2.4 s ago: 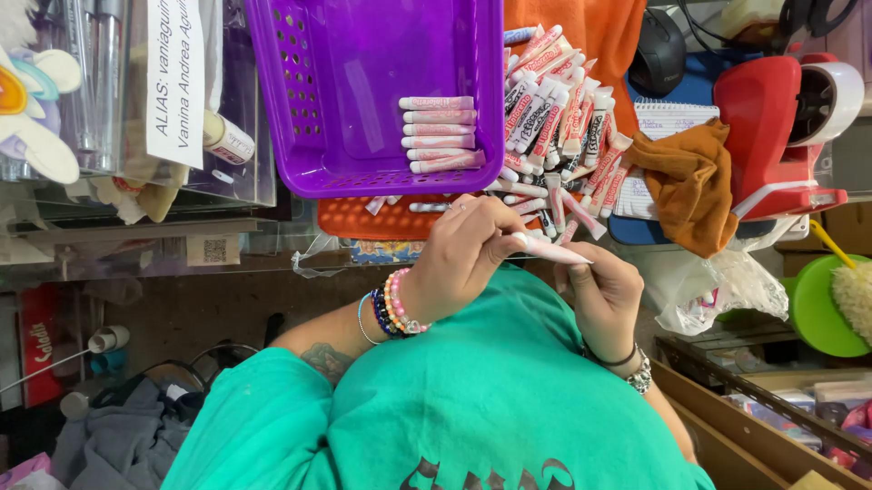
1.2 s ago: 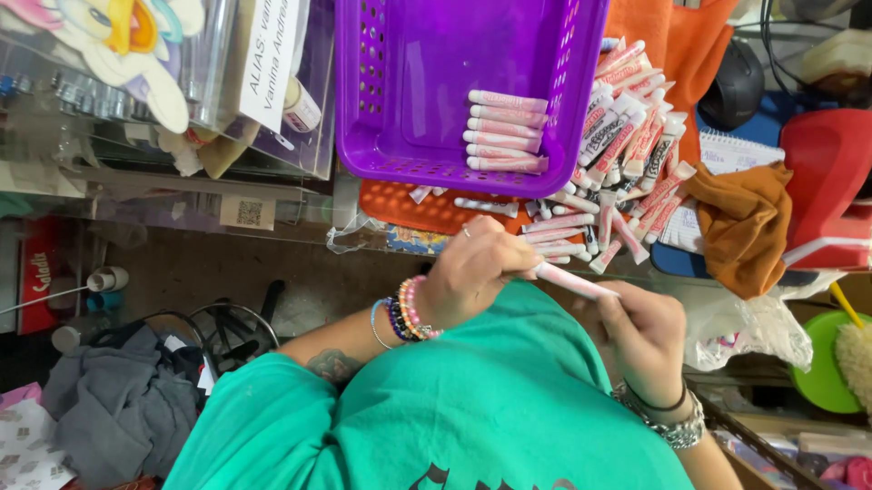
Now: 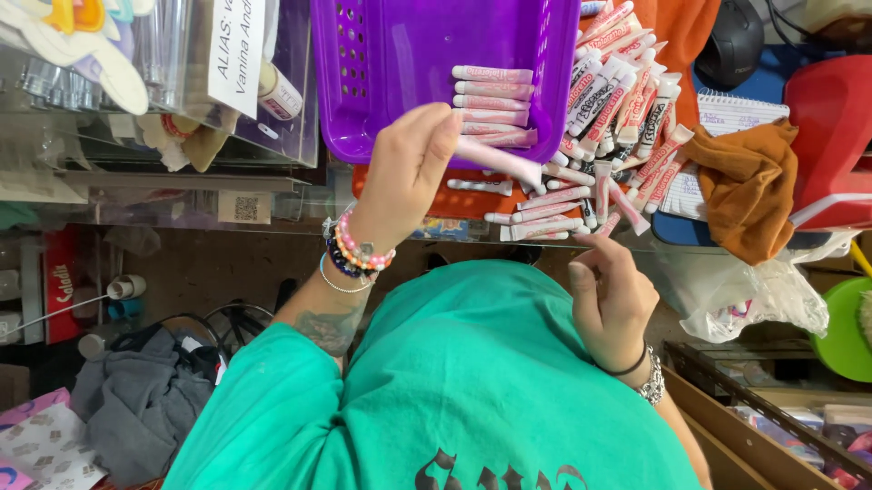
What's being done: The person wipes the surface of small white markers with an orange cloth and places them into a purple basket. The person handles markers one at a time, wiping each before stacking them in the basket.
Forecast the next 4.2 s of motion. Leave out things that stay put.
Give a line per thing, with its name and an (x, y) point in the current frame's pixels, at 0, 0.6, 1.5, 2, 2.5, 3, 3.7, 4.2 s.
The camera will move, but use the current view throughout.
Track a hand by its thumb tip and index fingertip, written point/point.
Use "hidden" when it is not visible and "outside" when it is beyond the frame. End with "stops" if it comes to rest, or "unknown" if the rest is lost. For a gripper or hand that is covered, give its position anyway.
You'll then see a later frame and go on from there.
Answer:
orange cloth: (747, 186) (747, 186) (747, 186) (747, 186) (747, 186) (763, 154) (704, 234) (683, 302)
small pink-white marker tube: (496, 159) (547, 235) (492, 122) stops
small pink-white marker tube: hidden hidden (548, 227) (548, 227) (560, 224) (664, 197) (815, 244) hidden
left hand: (451, 122)/(460, 151) (529, 201)/(520, 213) (458, 118)/(452, 106) (523, 255)/(521, 227) (530, 226)/(540, 212) (620, 200)/(616, 204) (710, 259)/(712, 234) (690, 302)/(772, 283)
right hand: (578, 263)/(583, 239) (583, 251)/(563, 280) (588, 241)/(584, 247) (578, 228)/(572, 222) (583, 230)/(586, 222) (738, 211)/(775, 156) (711, 254)/(719, 228) (694, 268)/(695, 276)

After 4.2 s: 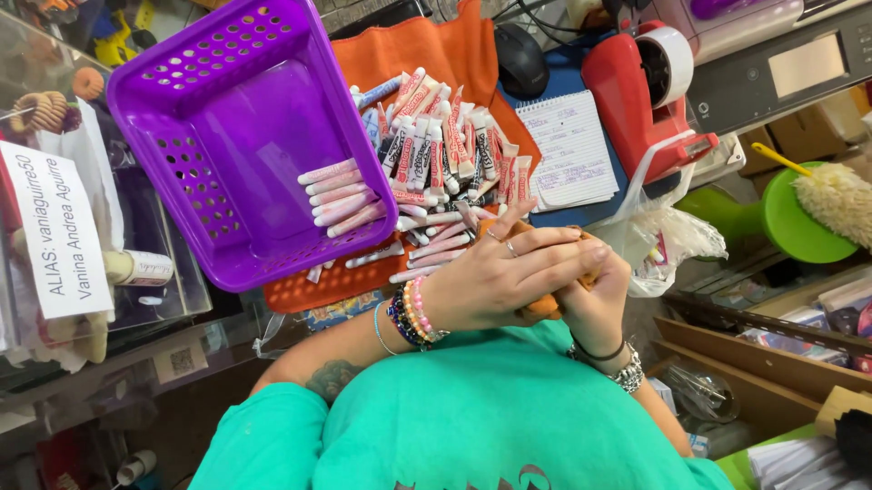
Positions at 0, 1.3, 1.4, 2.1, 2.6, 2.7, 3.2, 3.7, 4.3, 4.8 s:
orange cloth: (548, 297) (550, 219) (541, 228) (597, 209) (564, 211) (563, 211) (509, 237) (536, 253) (522, 249) (504, 299)
small pink-white marker tube: hidden (298, 175) (296, 162) (316, 162) stops
small pink-white marker tube: hidden (417, 282) (417, 282) (417, 282) (439, 285) (439, 278) (522, 245) (508, 246) (489, 246) (481, 276)
left hand: (555, 294)/(595, 256) (317, 175)/(295, 214) (319, 154)/(289, 179) (362, 273)/(353, 273) (431, 287)/(417, 291) (433, 286)/(418, 290) (476, 267)/(482, 263) (519, 256)/(518, 244) (491, 235)/(494, 226) (472, 265)/(486, 255)
right hand: (557, 258)/(563, 264) (589, 190)/(590, 223) (578, 205)/(574, 227) (634, 221)/(606, 188) (593, 228)/(601, 194) (595, 228)/(600, 196) (505, 278)/(522, 240) (502, 268)/(519, 261) (496, 270)/(514, 236) (500, 323)/(495, 293)

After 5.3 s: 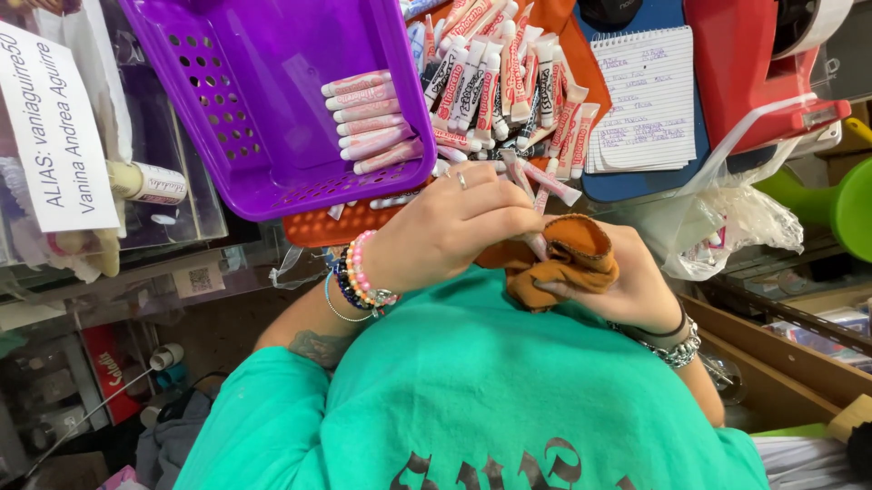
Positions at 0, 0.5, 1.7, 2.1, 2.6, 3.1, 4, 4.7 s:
orange cloth: (561, 261) (550, 246) (563, 249) (560, 237) (540, 249) (615, 204) (606, 181) (586, 165)
small pink-white marker tube: (534, 242) (526, 232) (542, 221) (532, 213) (506, 226) (370, 127) stops
small pink-white marker tube: hidden hidden hidden hidden hidden (433, 224) (456, 223) (539, 208)
left hand: (530, 236)/(548, 218) (536, 216)/(497, 219) (537, 195)/(553, 194) (531, 192)/(537, 162) (480, 207)/(483, 194) (342, 132)/(326, 114) (424, 229)/(415, 221) (541, 216)/(533, 209)
right hand: (538, 280)/(546, 250) (530, 254)/(537, 211) (541, 244)/(554, 225) (535, 233)/(541, 208) (534, 261)/(532, 234) (624, 209)/(625, 157) (625, 200)/(644, 155) (557, 184)/(583, 169)

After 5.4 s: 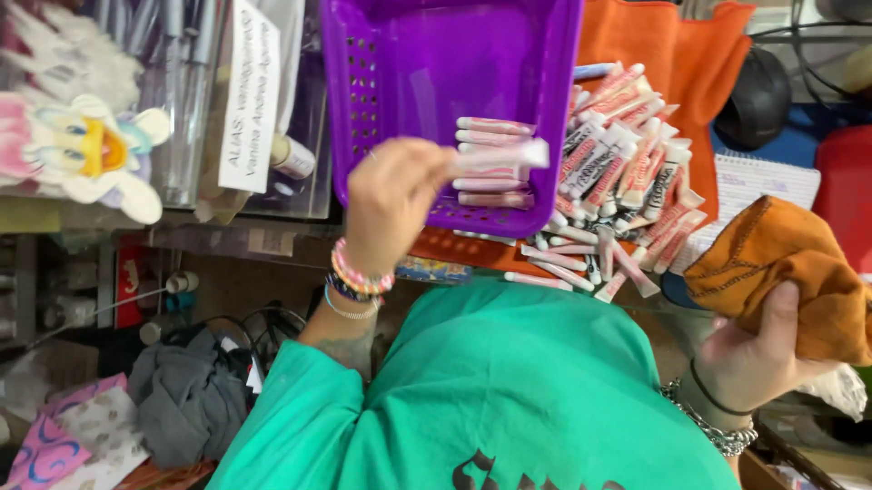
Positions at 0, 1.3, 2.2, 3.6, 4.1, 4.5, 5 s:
orange cloth: (783, 276) (644, 281) (664, 293) (650, 284) (645, 282) (702, 266) (727, 260)
small pink-white marker tube: (538, 282) (444, 258) hidden (595, 274) (586, 274) (457, 135) (486, 139)
left hand: (456, 170)/(452, 166) (425, 283)/(421, 278) (645, 325)/(696, 266) (560, 263)/(582, 270) (541, 267)/(557, 254) (431, 134)/(436, 122) (454, 138)/(458, 117)
right hand: (789, 289)/(865, 296) (635, 313)/(668, 274) (597, 303)/(641, 269) (625, 288)/(638, 272) (636, 287)/(676, 278) (690, 273)/(750, 259) (714, 264)/(779, 248)

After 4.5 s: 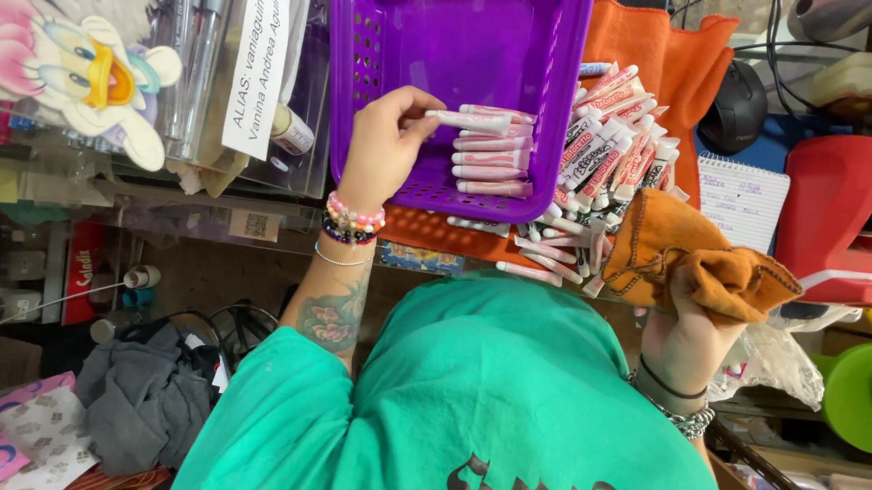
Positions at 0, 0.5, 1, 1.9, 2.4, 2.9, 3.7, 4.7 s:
orange cloth: (692, 261) (715, 257) (707, 254) (695, 260) (652, 286) (630, 309) (668, 323) (627, 254)
small pink-white marker tube: (469, 121) (494, 129) stops
small pink-white marker tube: (529, 272) (529, 272) (529, 272) (529, 272) (522, 275) (574, 283) hidden hidden
left hand: (439, 121)/(444, 109) (459, 128)/(464, 107) (483, 101)/(472, 98) (491, 269)/(473, 258) (495, 275)/(497, 256) (537, 295)/(536, 282) (633, 369)/(713, 348) (582, 305)/(664, 261)
right hand: (681, 267)/(737, 255) (703, 260)/(762, 247) (696, 260)/(755, 245) (698, 271)/(744, 259) (643, 301)/(680, 289) (614, 340)/(630, 332) (670, 326)/(680, 310) (635, 249)/(657, 236)

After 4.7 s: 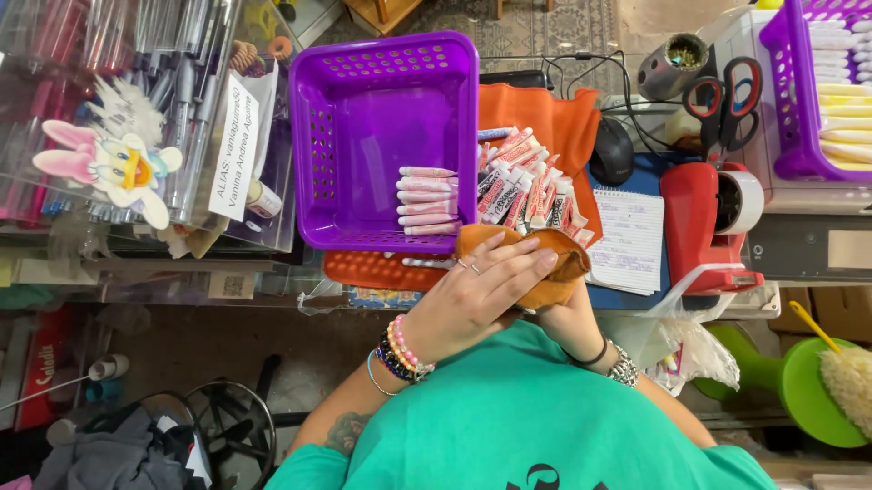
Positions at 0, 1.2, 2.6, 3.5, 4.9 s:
orange cloth: (542, 267) (646, 228) (628, 269) (519, 246) (558, 244)
small pink-white marker tube: hidden (428, 171) (431, 152) stops
small pink-white marker tube: hidden hidden (487, 273) (535, 220) (533, 277)
left hand: (514, 311)/(552, 261) (432, 169)/(424, 174) (466, 273)/(465, 264) (502, 271)/(489, 252) (521, 290)/(528, 262)
right hand: (554, 264)/(568, 252) (635, 226)/(665, 239) (619, 290)/(649, 279) (500, 268)/(518, 230) (557, 244)/(564, 216)

